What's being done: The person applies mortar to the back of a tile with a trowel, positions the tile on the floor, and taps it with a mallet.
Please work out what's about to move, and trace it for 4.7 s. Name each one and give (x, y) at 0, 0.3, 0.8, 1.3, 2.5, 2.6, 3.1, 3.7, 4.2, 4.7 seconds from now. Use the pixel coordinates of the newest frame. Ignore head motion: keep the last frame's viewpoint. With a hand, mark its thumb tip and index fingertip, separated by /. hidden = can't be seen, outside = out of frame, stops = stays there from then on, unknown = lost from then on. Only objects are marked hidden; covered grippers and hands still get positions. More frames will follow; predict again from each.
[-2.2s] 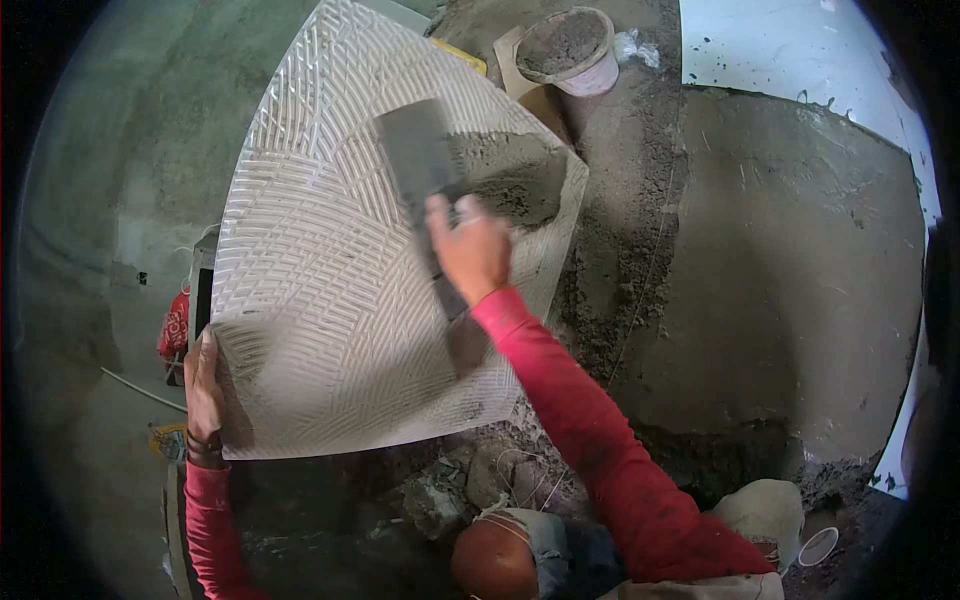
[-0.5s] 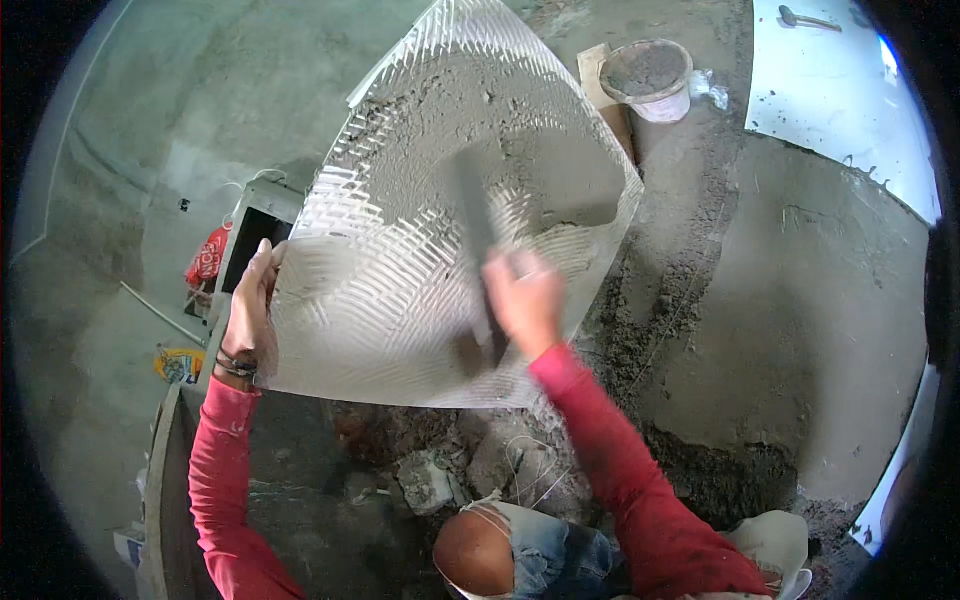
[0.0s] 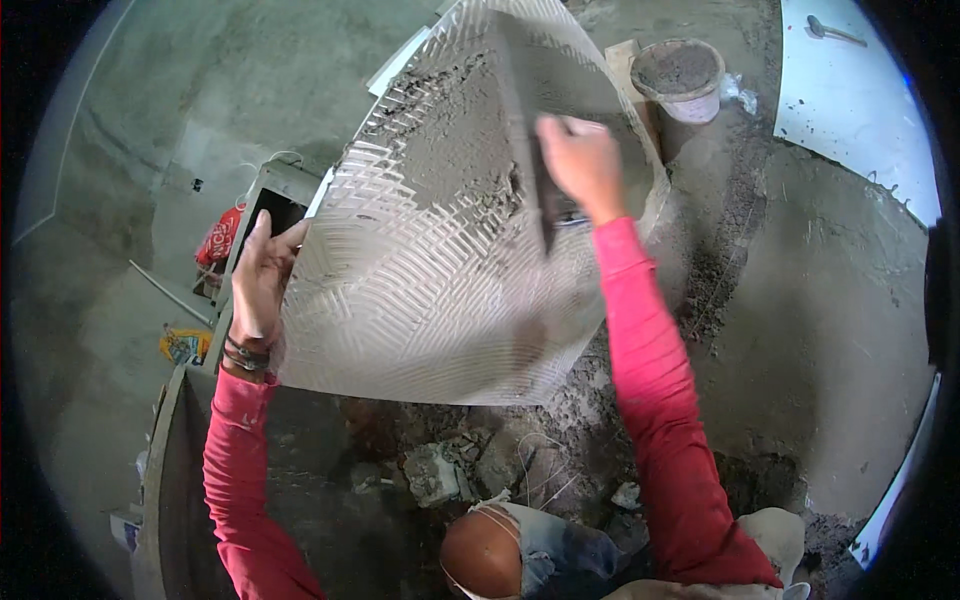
flat rectangular trowel: (533, 135) (469, 276) (565, 268) (611, 237) (531, 319) (546, 324) (521, 247) (529, 318) (530, 212) (468, 284)
left hand: (261, 209)/(340, 215) (266, 223)/(292, 213) (278, 230)/(296, 222) (280, 226)/(305, 216) (271, 227)/(293, 222) (269, 224)/(293, 218) (278, 221)/(304, 215) (288, 227)/(317, 223) (290, 213)/(321, 212) (296, 214)/(324, 216)
right hand: (549, 119)/(557, 141) (496, 286)/(492, 279) (577, 268)/(575, 279) (634, 225)/(620, 244) (557, 327)/(557, 334) (562, 323)/(561, 328) (536, 243)/(538, 259) (541, 325)/(544, 329) (543, 201)/(547, 218) (496, 295)/(512, 306)

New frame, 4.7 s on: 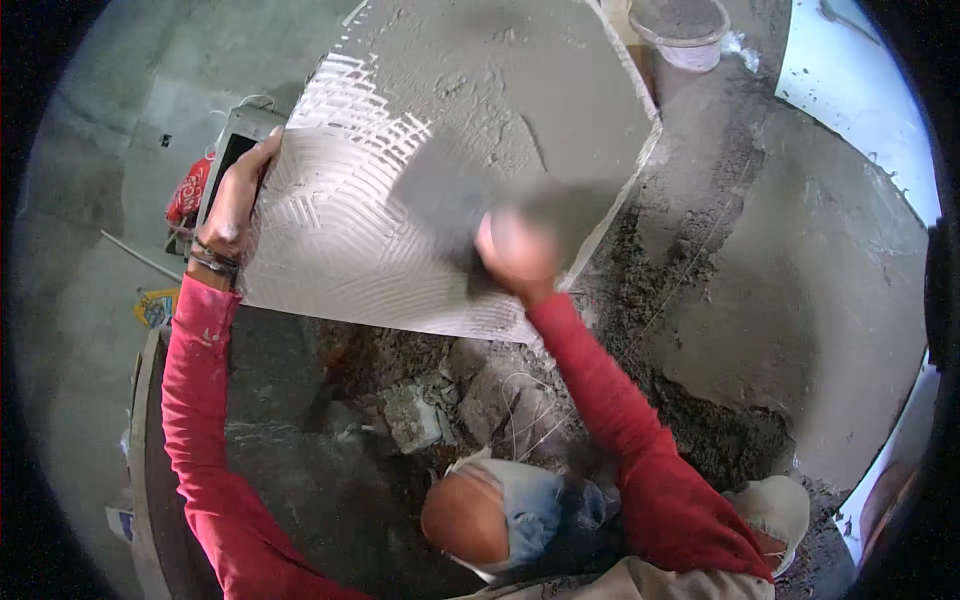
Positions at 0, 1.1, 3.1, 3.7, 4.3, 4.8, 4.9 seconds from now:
large tile with ribbed back: (450, 157) (435, 167) (391, 193) (350, 217) (366, 201) (357, 216) (350, 219)
flat rectangular trowel: (458, 210) (379, 225) (406, 197) (376, 255) (435, 299) (386, 56) (419, 9)
left hand: (271, 137)/(302, 139) (239, 216)/(278, 208) (253, 236)/(286, 207) (252, 242)/(266, 230) (261, 232)/(291, 213) (258, 241)/(290, 209) (256, 246)/(283, 217)
right hand: (488, 222)/(505, 235) (419, 223)/(440, 237) (436, 242)/(454, 260) (385, 258)/(399, 264) (434, 321)/(452, 313) (388, 93)/(433, 85) (413, 37)/(477, 41)

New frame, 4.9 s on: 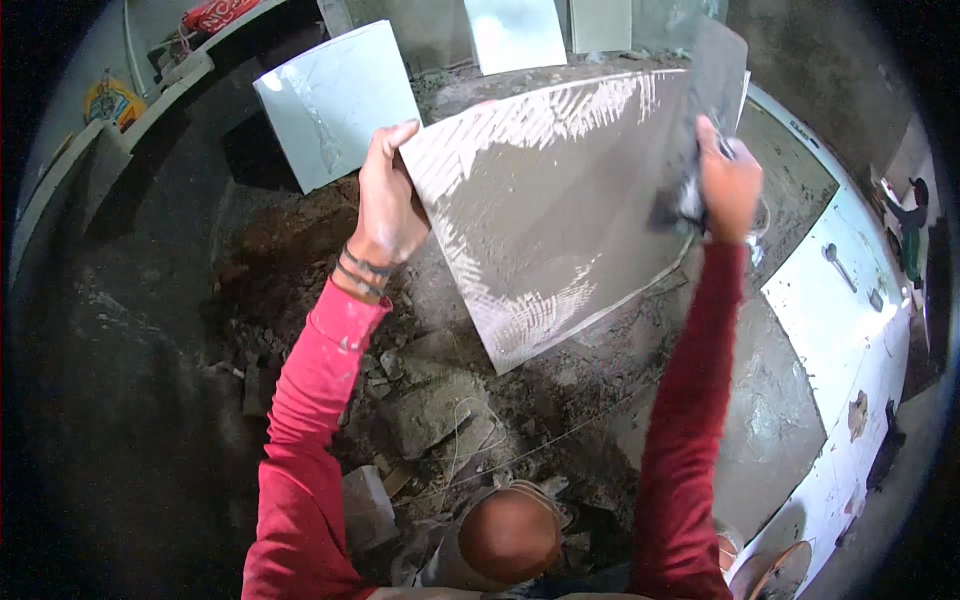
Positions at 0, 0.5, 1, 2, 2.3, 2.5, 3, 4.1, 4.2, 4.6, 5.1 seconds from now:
large tile with ribbed back: (562, 202) (574, 221) (579, 205) (556, 191) (575, 184) (566, 191) (605, 188) (591, 230) (600, 210) (625, 188) (595, 198)
flat rectangular trowel: (710, 120) (446, 61) (693, 117) (465, 297) (489, 235) (608, 153) (761, 164) (646, 134) (707, 107) (744, 148) (706, 162)
left hand: (400, 119)/(456, 121) (400, 134)/(429, 131) (403, 138)/(440, 133) (382, 102)/(471, 122) (386, 109)/(433, 112) (385, 125)/(402, 125) (366, 158)/(388, 153) (359, 151)/(453, 120) (344, 140)/(463, 114) (390, 163)/(449, 143) (347, 160)/(377, 142)
right hand: (695, 132)/(707, 168) (442, 24)/(505, 40) (709, 115)/(711, 133) (495, 300)/(515, 311) (508, 268)/(535, 267) (599, 194)/(623, 204) (763, 143)/(774, 170) (716, 136)/(761, 135) (751, 122)/(777, 157) (760, 140)/(751, 170) (730, 150)/(722, 164)

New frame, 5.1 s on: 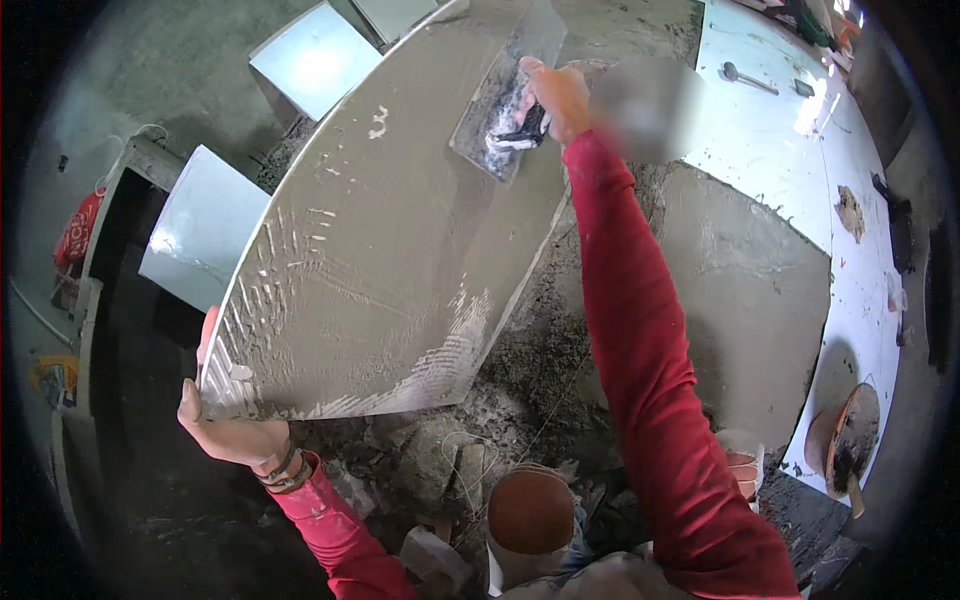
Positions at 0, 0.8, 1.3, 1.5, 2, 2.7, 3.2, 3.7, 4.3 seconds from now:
large tile with ribbed back: (398, 232) (376, 241) (351, 287) (352, 297) (451, 234) (426, 274) (415, 200) (398, 199) (382, 190)
flat rectangular trowel: (507, 93) (472, 91) (496, 337) (420, 352) (638, 289) (788, 386) (725, 493) (720, 537) (701, 509)
wooden-handled mason's trowel: (847, 471) (847, 471) (847, 471) (847, 471) (847, 471) (847, 471) (847, 471) (847, 471) (863, 458)
left hand: (182, 388)/(198, 341) (185, 362)/(211, 305) (170, 342)/(190, 272) (172, 327)/(188, 253) (197, 333)/(203, 273) (180, 367)/(196, 294) (135, 304)/(151, 257) (158, 294)/(146, 257) (173, 281)/(164, 265)
right hand: (526, 60)/(525, 82) (476, 72)/(480, 94) (493, 336)/(482, 339) (425, 379)/(425, 380) (669, 346)/(672, 333) (797, 401)/(793, 398) (739, 504)/(732, 499) (733, 546)/(725, 535) (859, 463)/(874, 455)

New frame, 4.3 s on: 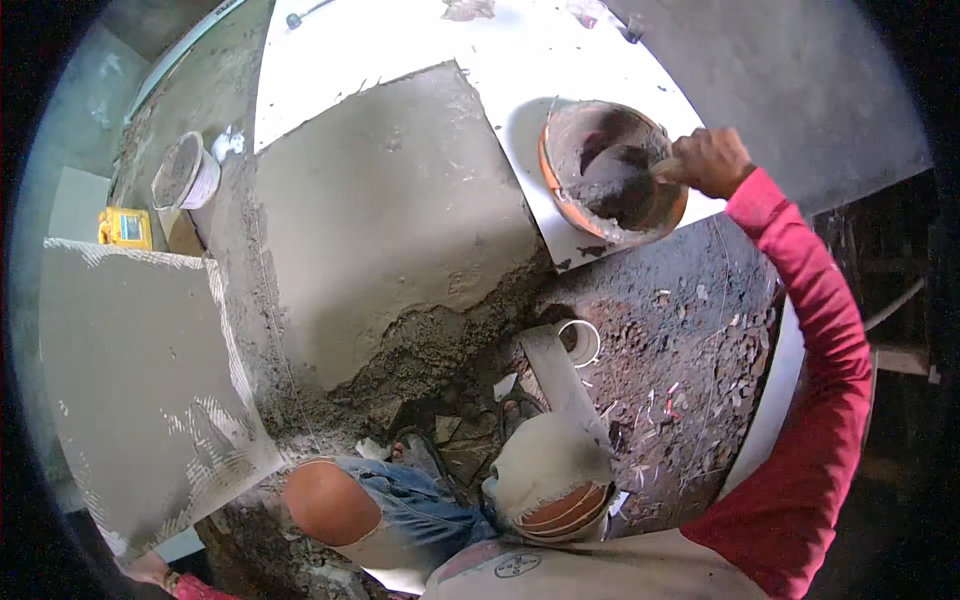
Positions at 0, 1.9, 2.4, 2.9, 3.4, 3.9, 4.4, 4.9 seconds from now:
large tile with ribbed back: (142, 382) hidden (151, 371) (146, 378) (139, 387) (129, 377) (137, 390) (143, 433)
wooden-handled mason's trowel: (648, 171) (717, 387) (705, 366) (724, 351) (685, 364) (653, 373) (697, 369) (243, 304)
right hand: (669, 175)/(685, 148) (750, 406)/(754, 384) (706, 400)/(711, 394) (725, 369)/(730, 374) (679, 405)/(693, 400) (668, 414)/(683, 404) (698, 422)/(706, 407) (303, 303)/(309, 307)

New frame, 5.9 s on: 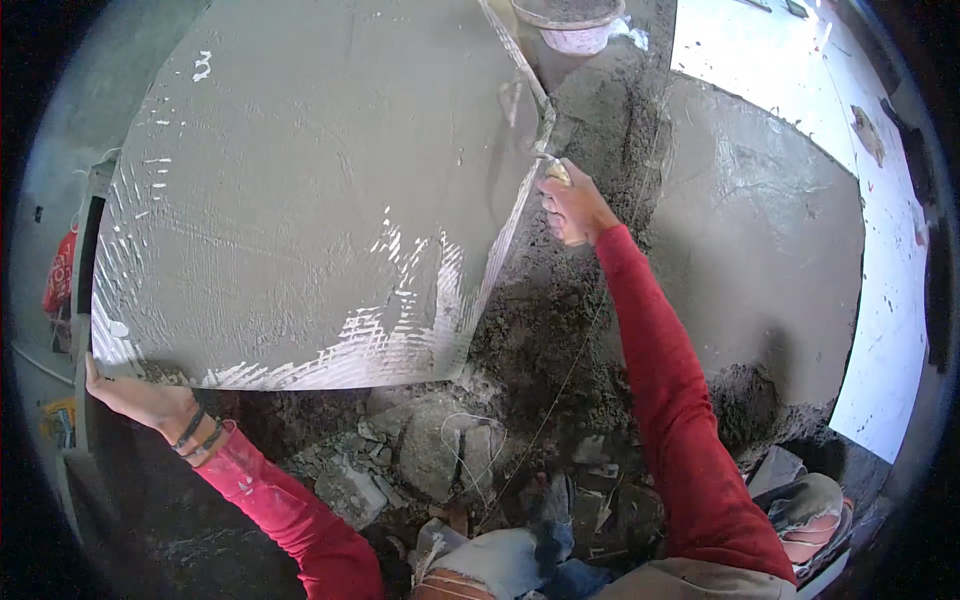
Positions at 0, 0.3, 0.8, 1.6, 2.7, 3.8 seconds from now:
large tile with ribbed back: (307, 187) (306, 217) (300, 232) (287, 233) (293, 254) (308, 290)
wooden-handled mason's trowel: (540, 142) (522, 243) (492, 243) (450, 302) (469, 333) (445, 358)
left hand: (91, 365)/(90, 333) (89, 364)/(84, 333) (86, 352)/(88, 317) (84, 362)/(85, 322) (84, 350)/(88, 302) (88, 336)/(93, 289)
right hand: (541, 186)/(548, 183) (525, 297)/(528, 292) (495, 300)/(499, 292) (454, 360)/(454, 342) (465, 381)/(473, 370) (434, 431)/(435, 413)

